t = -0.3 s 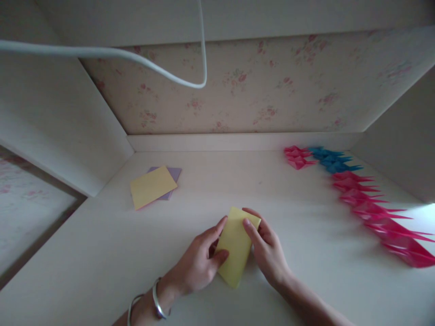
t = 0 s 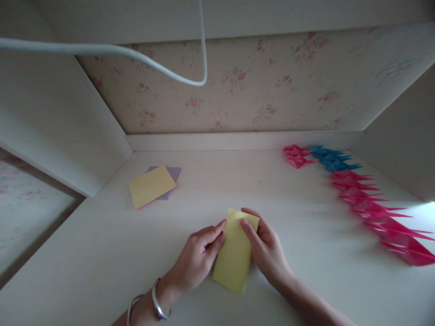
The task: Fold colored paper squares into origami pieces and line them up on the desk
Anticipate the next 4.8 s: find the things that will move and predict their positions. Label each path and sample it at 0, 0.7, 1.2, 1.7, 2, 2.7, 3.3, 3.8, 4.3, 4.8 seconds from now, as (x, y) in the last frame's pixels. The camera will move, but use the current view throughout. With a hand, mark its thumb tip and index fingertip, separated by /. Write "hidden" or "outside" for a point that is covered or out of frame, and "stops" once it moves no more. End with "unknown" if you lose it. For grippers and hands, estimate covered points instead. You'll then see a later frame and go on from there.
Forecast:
yellow folded paper: (236, 250) (237, 249) (238, 249) (240, 251) (240, 251) (235, 252) (236, 255) (240, 244) (230, 236) (238, 230)
left hand: (226, 238)/(231, 221) (227, 242)/(227, 218) (225, 238)/(231, 222) (227, 240)/(233, 224) (229, 241)/(237, 249) (222, 240)/(227, 249) (224, 240)/(233, 241) (237, 226)/(232, 209) (220, 224)/(223, 207) (224, 227)/(228, 210)
right hand: (243, 218)/(241, 211) (243, 217)/(241, 212) (246, 214)/(242, 218) (243, 215)/(242, 221) (244, 216)/(241, 222) (247, 214)/(242, 226) (250, 213)/(246, 229) (254, 210)/(251, 226) (244, 214)/(240, 232) (249, 211)/(245, 226)

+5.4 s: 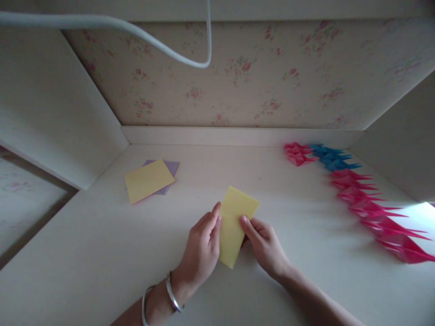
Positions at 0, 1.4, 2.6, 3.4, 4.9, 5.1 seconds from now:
yellow folded paper: (235, 225) (229, 215) (237, 216) (235, 225) (235, 244) (235, 245)
left hand: (220, 220)/(224, 204) (211, 214)/(213, 200) (230, 232)/(228, 241) (227, 224)/(228, 209) (229, 224)/(234, 221) (228, 224)/(230, 225)
right hand: (240, 216)/(235, 233) (223, 247)/(226, 263) (249, 231)/(244, 237) (248, 219)/(245, 220) (239, 224)/(238, 221) (240, 222)/(238, 220)

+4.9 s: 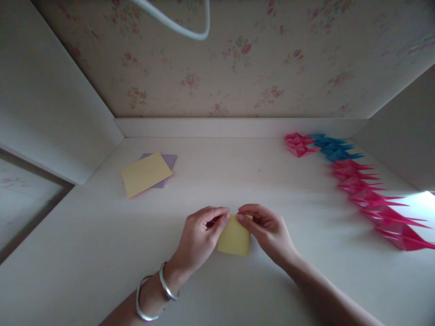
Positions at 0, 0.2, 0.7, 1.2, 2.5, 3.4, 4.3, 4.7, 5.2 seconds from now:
yellow folded paper: (235, 235) (234, 236) (235, 229) (231, 227) (249, 243) (230, 212) (222, 202) (222, 199) (223, 208)
left hand: (228, 216)/(233, 213) (227, 216)/(229, 217) (224, 213)/(227, 209) (218, 210)/(222, 210) (225, 216)/(230, 207) (226, 212)/(223, 224) (219, 208)/(223, 208) (222, 207)/(224, 213) (232, 220)/(236, 219)
right hand: (238, 216)/(237, 213) (239, 214)/(237, 212) (243, 208)/(240, 221) (239, 212)/(236, 225) (252, 224)/(264, 236) unknown

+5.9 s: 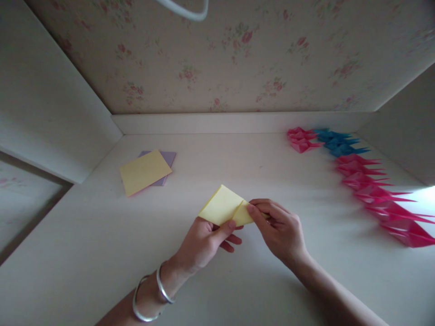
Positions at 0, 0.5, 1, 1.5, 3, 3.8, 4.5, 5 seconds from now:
yellow folded paper: (227, 207) (228, 208) (227, 207) (228, 204) (234, 209) (217, 195) (227, 207) (228, 206)
left hand: (239, 221)/(242, 222) (237, 220)/(240, 227) (237, 220)/(238, 228) (234, 216)/(237, 228) (234, 219)/(238, 229) (224, 208)/(229, 220) (238, 219)/(243, 235) (237, 217)/(243, 230)
right hand: (251, 207)/(249, 214) (249, 208)/(255, 207) (249, 207)/(254, 204) (251, 207)/(254, 203) (236, 222)/(248, 199) (244, 213)/(241, 212) (249, 204)/(241, 229) (249, 208)/(248, 206)

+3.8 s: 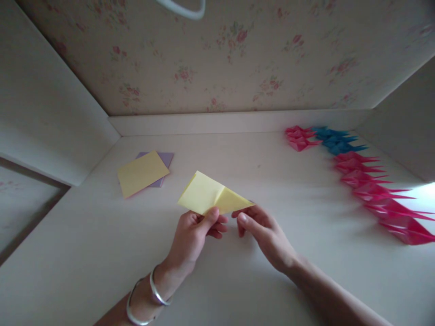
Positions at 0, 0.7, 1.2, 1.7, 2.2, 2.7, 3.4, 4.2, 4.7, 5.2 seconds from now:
yellow folded paper: (213, 196) (223, 207) (224, 206) (222, 206) (219, 203) (218, 200) (222, 203) (218, 198) (227, 201) (226, 208)
left hand: (220, 209)/(225, 221) (234, 219)/(239, 236) (233, 217)/(239, 231) (230, 220)/(237, 232) (226, 213)/(230, 231) (225, 211)/(230, 229) (231, 217)/(239, 238) (218, 207)/(216, 212) (216, 219)/(228, 208) (212, 211)/(218, 208)
right hand: (239, 213)/(237, 213) (245, 204)/(238, 229) (245, 208)/(245, 206) (247, 207)/(243, 206) (242, 206)/(243, 201) (259, 197)/(242, 197) (247, 205)/(232, 223) (252, 202)/(248, 198) (253, 205)/(248, 201) (254, 211)/(249, 201)

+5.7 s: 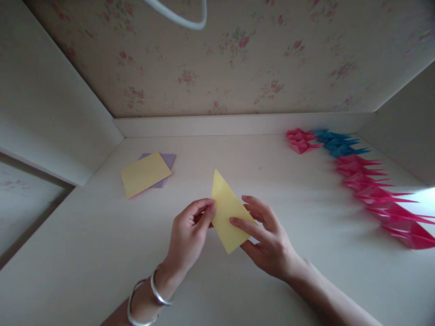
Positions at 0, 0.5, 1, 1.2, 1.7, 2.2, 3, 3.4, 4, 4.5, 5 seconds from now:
yellow folded paper: (229, 213) (233, 202) (233, 201) (234, 203) (234, 205) (235, 209) (233, 212) (232, 214) (230, 207) (229, 206) (226, 204)
left hand: (215, 206)/(215, 202) (227, 219)/(231, 211) (227, 219)/(229, 213) (228, 219)/(227, 207) (231, 221)/(233, 210) (235, 226)/(237, 227) (235, 224)/(236, 231) (238, 226)/(238, 236) (232, 217)/(233, 226) (230, 216)/(231, 226) (228, 214)/(227, 225)
right hand: (242, 232)/(231, 222) (249, 216)/(244, 217) (249, 212)/(246, 215) (248, 211)/(253, 210) (248, 210)/(247, 207) (248, 208)/(248, 206) (247, 210)/(248, 210) (246, 211)/(247, 211) (238, 217)/(242, 200) (245, 208)/(244, 202) (257, 203)/(252, 196)

